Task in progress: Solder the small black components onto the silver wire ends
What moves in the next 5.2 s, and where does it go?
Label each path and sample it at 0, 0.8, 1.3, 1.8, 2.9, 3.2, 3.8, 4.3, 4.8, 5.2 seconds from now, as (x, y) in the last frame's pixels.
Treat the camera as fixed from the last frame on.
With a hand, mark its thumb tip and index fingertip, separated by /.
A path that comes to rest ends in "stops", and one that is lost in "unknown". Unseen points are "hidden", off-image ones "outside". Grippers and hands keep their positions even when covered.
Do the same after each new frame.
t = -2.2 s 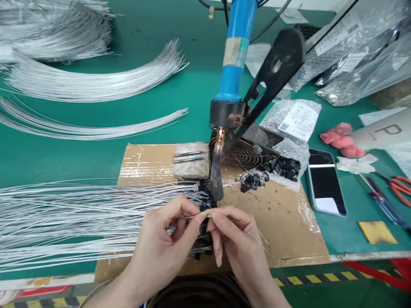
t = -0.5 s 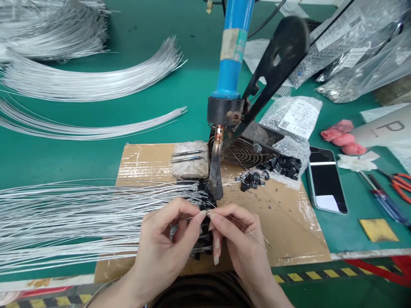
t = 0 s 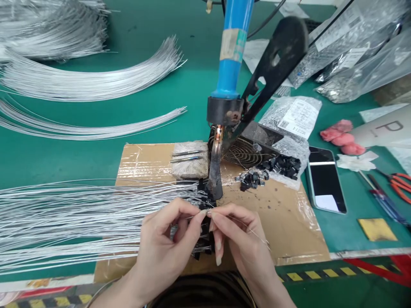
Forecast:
thin solder wire: (244, 227) (245, 230) (298, 226) (296, 226) (250, 226) (251, 226) (247, 221) (249, 237) (251, 231) (253, 228)
silver wire strands: (183, 217) (183, 217) (181, 215) (182, 215) (186, 219) (186, 219) (188, 212) (186, 204) (186, 197) (187, 196)
small black component: hidden hidden hidden (263, 187) (213, 215) (212, 215) (212, 210) (210, 202) (209, 196) (210, 195)
left hand: (198, 214)/(200, 224) (198, 215)/(200, 224) (197, 209)/(198, 211) (198, 210)/(201, 215) (206, 213)/(205, 223) (208, 214)/(208, 225) (207, 209)/(208, 216) (205, 200)/(205, 208) (205, 193)/(204, 200) (204, 192)/(204, 198)
right hand: (214, 215)/(208, 220) (216, 215)/(210, 217) (267, 189)/(266, 184) (266, 189)/(268, 191) (214, 208)/(214, 211) (215, 209)/(214, 211) (242, 205)/(228, 192) (229, 212)/(234, 225) (227, 206)/(234, 221) (229, 204)/(235, 219)

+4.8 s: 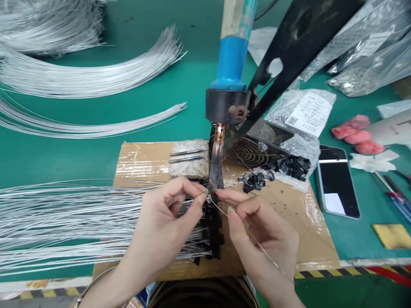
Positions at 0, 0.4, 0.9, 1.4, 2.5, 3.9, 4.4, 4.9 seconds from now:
right hand: (229, 211)/(237, 228) (231, 209)/(238, 227) (231, 210)/(238, 228) (231, 210)/(236, 228) (229, 209)/(236, 229) (228, 208)/(231, 224) stops

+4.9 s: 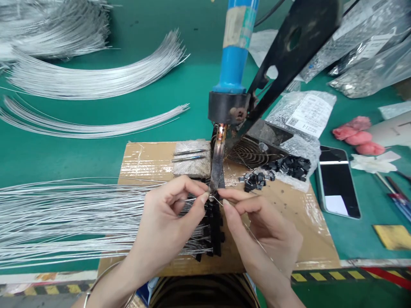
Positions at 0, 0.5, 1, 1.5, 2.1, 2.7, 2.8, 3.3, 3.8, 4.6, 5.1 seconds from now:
thin solder wire: (252, 234) (252, 236) (250, 236) (247, 236) (247, 236) (246, 235) (246, 236) (315, 235) (302, 209) (296, 208) (272, 238)
silver wire strands: hidden hidden hidden hidden hidden hidden hidden hidden (138, 122) (125, 103) (157, 219)
left hand: (206, 196)/(206, 202) (206, 197)/(206, 203) (204, 197)/(206, 205) (206, 197)/(209, 204) (204, 197)/(207, 206) (205, 198)/(207, 206) (206, 198)/(208, 207) (188, 207)/(198, 203) (152, 124)/(149, 121) (125, 104)/(126, 109) (158, 219)/(149, 231)
right hand: (227, 207)/(229, 220) (225, 209)/(229, 222) (224, 210)/(228, 221) (225, 211)/(226, 221) (225, 211)/(225, 218) (223, 210)/(225, 218) (222, 210)/(224, 220) (295, 193)/(284, 201) (325, 198)/(289, 198) (313, 197)/(283, 201) (245, 219)/(237, 233)

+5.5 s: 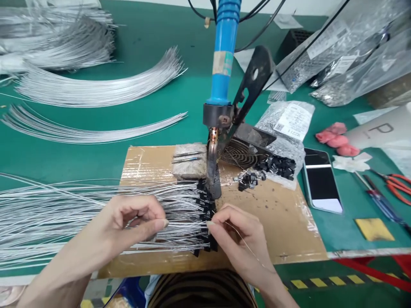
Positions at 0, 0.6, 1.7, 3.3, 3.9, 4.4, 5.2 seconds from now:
thin solder wire: (241, 238) (238, 240) (244, 231) (247, 226) stops
silver wire strands: (177, 222) (186, 223) (186, 219) (188, 215) stops
left hand: (165, 220)/(155, 236) (202, 219)/(203, 233) (206, 217)/(203, 227) (204, 211)/(204, 221) (200, 212)/(203, 219) (201, 214)/(204, 224) (200, 212)/(203, 219)
right hand: (209, 223)/(214, 238) (209, 222)/(211, 237) (214, 215)/(207, 216) (215, 210)/(207, 222) (213, 211)/(207, 214) (215, 212)/(210, 218) (216, 210)/(211, 214)

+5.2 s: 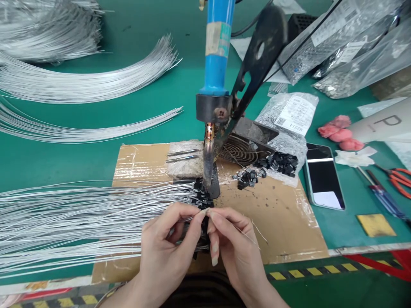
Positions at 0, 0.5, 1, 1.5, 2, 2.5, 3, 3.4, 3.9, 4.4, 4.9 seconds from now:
thin solder wire: (245, 229) (286, 225) (286, 216) (273, 223) (261, 225) (267, 242) (270, 236) (263, 225) (250, 228) (250, 228) (241, 225)
silver wire strands: (184, 218) (181, 216) (182, 216) (180, 215) (179, 216) (177, 213) (178, 214) (179, 217) (183, 220) (183, 220) (183, 211)
small black component: hidden (249, 183) (250, 184) (236, 206) (224, 206) (236, 198) (238, 198) (228, 208) (210, 217) (209, 218) (207, 208)
left hand: (197, 214)/(200, 222) (196, 211)/(198, 213) (197, 212)/(199, 214) (196, 209)/(196, 216) (195, 211)/(195, 218) (195, 208)/(195, 214) (199, 210)/(197, 216) (199, 211)/(198, 217) (205, 214)/(204, 224) (206, 214)/(205, 223) (204, 207)/(202, 213)
right hand: (213, 213)/(208, 217) (254, 192)/(252, 185) (251, 188)/(253, 188) (234, 206)/(237, 205) (223, 208)/(225, 205) (241, 205)/(238, 196) (238, 200)/(239, 200) (228, 210)/(224, 203) (215, 220)/(208, 210) (216, 220)/(207, 209) (239, 212)/(233, 217)

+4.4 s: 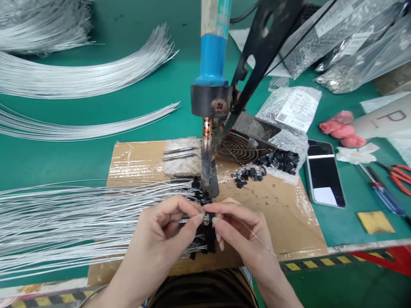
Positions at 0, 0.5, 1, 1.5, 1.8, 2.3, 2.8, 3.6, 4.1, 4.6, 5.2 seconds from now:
thin solder wire: (250, 229) (241, 226) (242, 237) (244, 229) (245, 230) (245, 230) (245, 231) (244, 232) stops
silver wire strands: (180, 222) (180, 212) (178, 203) (179, 197) (179, 197) (179, 197) stops
small black component: (207, 219) (205, 209) (202, 198) stops
left hand: (205, 215)/(203, 224) (202, 207)/(200, 214) (197, 197)/(198, 204) (197, 193)/(198, 199) (197, 192)/(198, 197) (197, 192)/(198, 200) (196, 194)/(197, 199) stops
right hand: (214, 221)/(205, 210) (238, 212)/(232, 217) (221, 210)/(225, 222) (222, 204)/(227, 217) (222, 204)/(227, 218) (222, 204)/(228, 218) (221, 205)/(226, 218) (221, 205)/(225, 219) (220, 205)/(223, 218) (221, 204)/(223, 217) (218, 207)/(222, 218)

